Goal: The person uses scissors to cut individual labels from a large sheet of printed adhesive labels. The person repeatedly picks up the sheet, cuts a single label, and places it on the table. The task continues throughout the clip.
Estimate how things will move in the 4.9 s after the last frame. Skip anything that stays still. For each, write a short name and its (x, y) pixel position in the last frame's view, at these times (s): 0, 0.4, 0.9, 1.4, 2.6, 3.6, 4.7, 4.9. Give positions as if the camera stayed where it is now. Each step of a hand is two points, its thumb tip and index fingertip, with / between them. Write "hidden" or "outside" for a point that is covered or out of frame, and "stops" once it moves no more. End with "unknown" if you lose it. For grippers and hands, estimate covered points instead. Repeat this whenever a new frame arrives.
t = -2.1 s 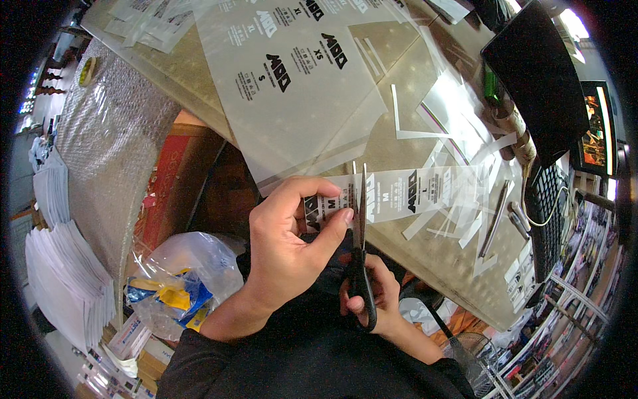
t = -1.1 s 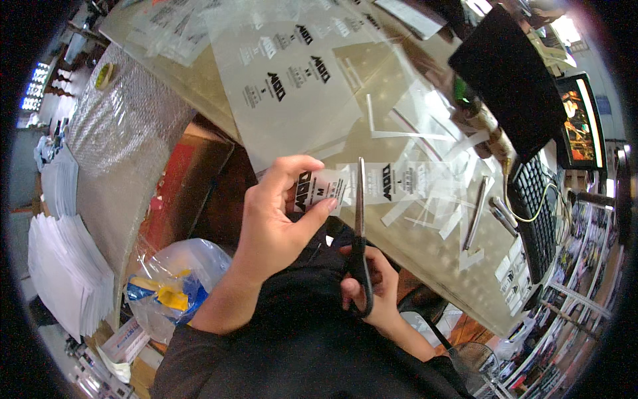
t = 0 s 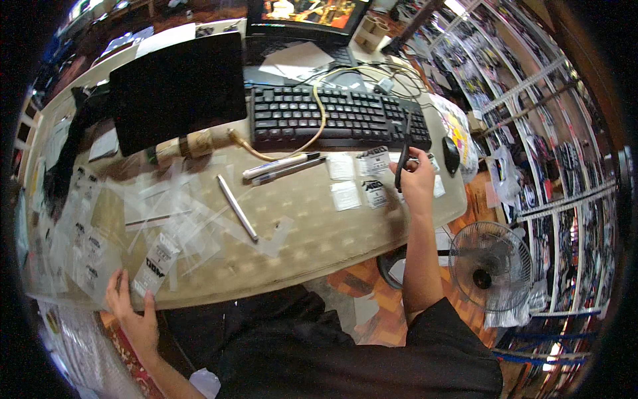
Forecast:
black-handled scissors: (404, 155) (410, 151) (397, 155) (222, 262) (146, 285) (145, 284) (195, 237) (202, 192)
translucent strip of printed labels: (157, 265) (156, 267) (96, 279) (101, 260) (85, 274) (83, 276) (125, 249) (146, 250)
white-printed M label: (145, 285) (145, 289) (102, 305) (125, 285) (96, 253) (93, 256) (142, 230) (169, 234)
left hand: (142, 295)/(123, 273) (150, 296)/(137, 281) (112, 301)/(100, 297) (131, 296)/(115, 276) (116, 280)/(94, 268) (110, 281)/(90, 269) (149, 251)/(143, 236) (172, 258)/(169, 245)
right hand: (392, 164)/(407, 152) (400, 159)/(414, 143) (383, 167)/(394, 145) (227, 307)/(230, 267) (161, 342)/(149, 276) (156, 339)/(146, 276) (189, 274)/(200, 244) (184, 238)/(203, 201)

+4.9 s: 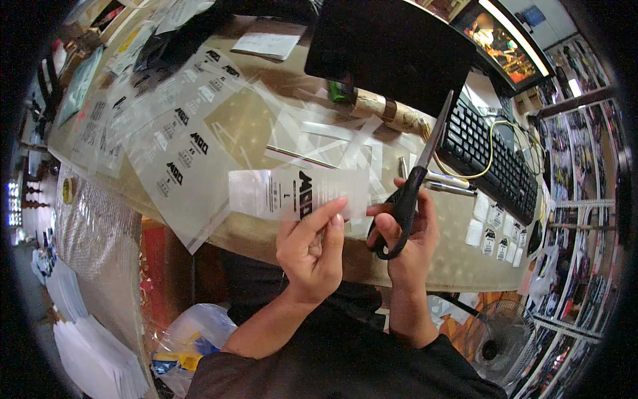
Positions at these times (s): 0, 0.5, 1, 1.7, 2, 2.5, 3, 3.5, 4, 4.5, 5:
black-handled scissors: (417, 177) (424, 186) (289, 298) (279, 277) (279, 276) (280, 276) (282, 276) (313, 266) (407, 268) (389, 265) (367, 268)
translucent strip of printed labels: (300, 194) (277, 212) (222, 236) (223, 244) (223, 244) (222, 244) (221, 244) (202, 210) (209, 160) stops
white-printed M label: (345, 193) (331, 195) (262, 219) (275, 227) (274, 226) (272, 226) (271, 226) (263, 229) (268, 224) (291, 219) (332, 224)
left hand: (333, 219)/(339, 204) (285, 222)/(263, 195) (237, 241)/(209, 221) (248, 251)/(221, 229) (248, 251)/(222, 228) (248, 251)/(222, 228) (250, 250)/(223, 228) (238, 219)/(206, 185) (262, 238)/(260, 205) (268, 214)/(271, 198) (329, 223)/(299, 190)
right hand: (379, 212)/(398, 181) (393, 222)/(414, 190) (294, 334)/(291, 307) (275, 317)/(276, 286) (274, 316)/(277, 285) (275, 317)/(277, 285) (274, 316)/(278, 286) (300, 307)/(306, 276) (394, 307)/(393, 273) (378, 306)/(379, 269) (371, 324)/(348, 265)

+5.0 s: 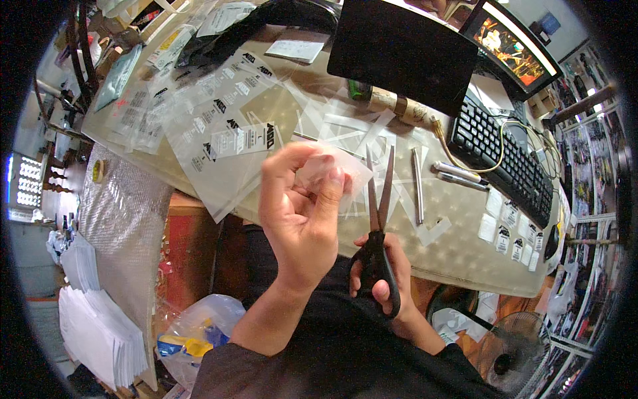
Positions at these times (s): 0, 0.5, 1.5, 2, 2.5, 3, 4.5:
black-handled scissors: (376, 237) (374, 234) (363, 225) (371, 219) (426, 228) (461, 240) (453, 230)
white-printed M label: (339, 172) (343, 170) (331, 167) (346, 162) (377, 134) (503, 223) (491, 201)
left hand: (338, 177)/(315, 147) (358, 189)/(328, 149) (352, 188)/(320, 147) (363, 180)/(336, 144) (368, 155)/(353, 78) (494, 215)/(494, 212) (464, 179)/(470, 169)
right hand: (376, 288)/(360, 239) (363, 291)/(360, 230) (340, 287)/(358, 224) (343, 273)/(357, 224) (420, 260)/(429, 234) (455, 259)/(464, 239) (495, 206)/(501, 194)

